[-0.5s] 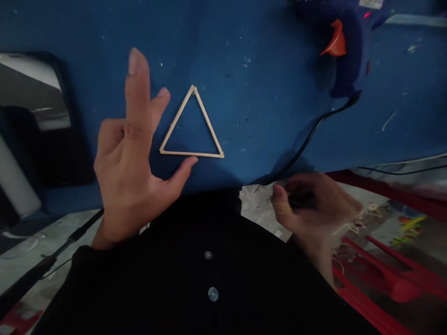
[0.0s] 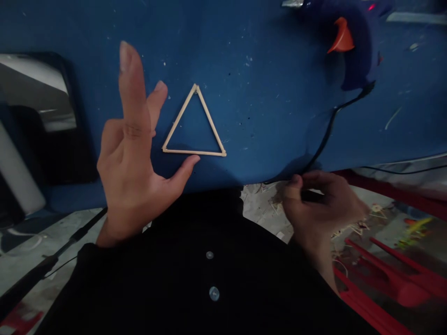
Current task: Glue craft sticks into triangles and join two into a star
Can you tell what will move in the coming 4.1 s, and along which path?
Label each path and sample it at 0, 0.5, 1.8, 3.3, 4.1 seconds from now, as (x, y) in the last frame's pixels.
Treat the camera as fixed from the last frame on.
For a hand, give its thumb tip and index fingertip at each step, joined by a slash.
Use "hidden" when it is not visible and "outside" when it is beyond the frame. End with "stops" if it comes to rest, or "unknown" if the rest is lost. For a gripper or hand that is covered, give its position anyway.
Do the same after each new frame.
blue hot glue gun: (355, 20) hidden (340, 13) stops
left hand: (195, 160)/(156, 80) (194, 157)/(158, 75) (193, 155)/(195, 132) (187, 151)/(185, 103) (182, 151)/(193, 101)

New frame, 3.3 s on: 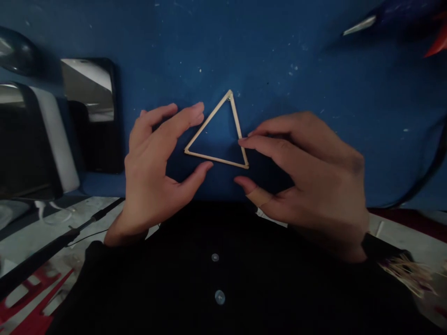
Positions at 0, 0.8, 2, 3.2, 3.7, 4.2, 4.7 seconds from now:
craft stick triangle: (221, 137) (221, 137) (211, 140) stops
left hand: (209, 158)/(215, 110) (204, 157)/(223, 109) (204, 158)/(158, 95) (191, 181)/(166, 151) (196, 180)/(171, 149) (139, 107)/(154, 63) (144, 70)/(161, 69)
right hand: (244, 168)/(236, 148) (241, 169)/(236, 149) (278, 121)/(251, 118) (271, 110)/(236, 105) (255, 105)/(234, 107) (253, 103)/(235, 107) (258, 100)/(234, 99)

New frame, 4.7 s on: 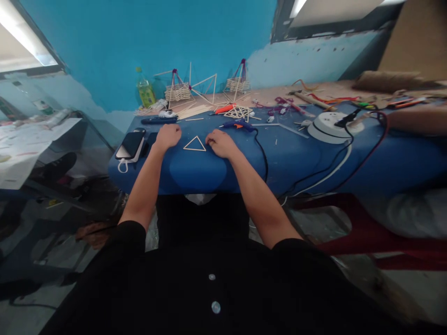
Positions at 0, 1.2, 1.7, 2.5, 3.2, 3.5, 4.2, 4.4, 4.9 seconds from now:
left hand: (178, 133)/(182, 137) (179, 134)/(183, 132) (178, 123)/(181, 135) (174, 125)/(179, 130) (176, 139)/(183, 137) (177, 139)/(182, 138) (176, 141)/(181, 139) (177, 141)/(180, 139) (175, 129)/(179, 133)

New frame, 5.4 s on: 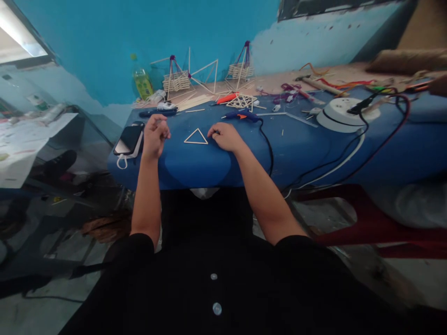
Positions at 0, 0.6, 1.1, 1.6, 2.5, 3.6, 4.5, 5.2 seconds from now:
left hand: (163, 119)/(162, 119) (194, 142)/(190, 123) (193, 143)/(195, 132) (194, 141)/(198, 136) (199, 140)/(204, 134) stops
right hand: (214, 135)/(207, 138) (213, 135)/(206, 136) (213, 142)/(205, 138) (212, 145)/(206, 140) (212, 144)/(206, 141) (214, 140)/(205, 141) (210, 138)/(208, 139) (216, 140)/(205, 144)

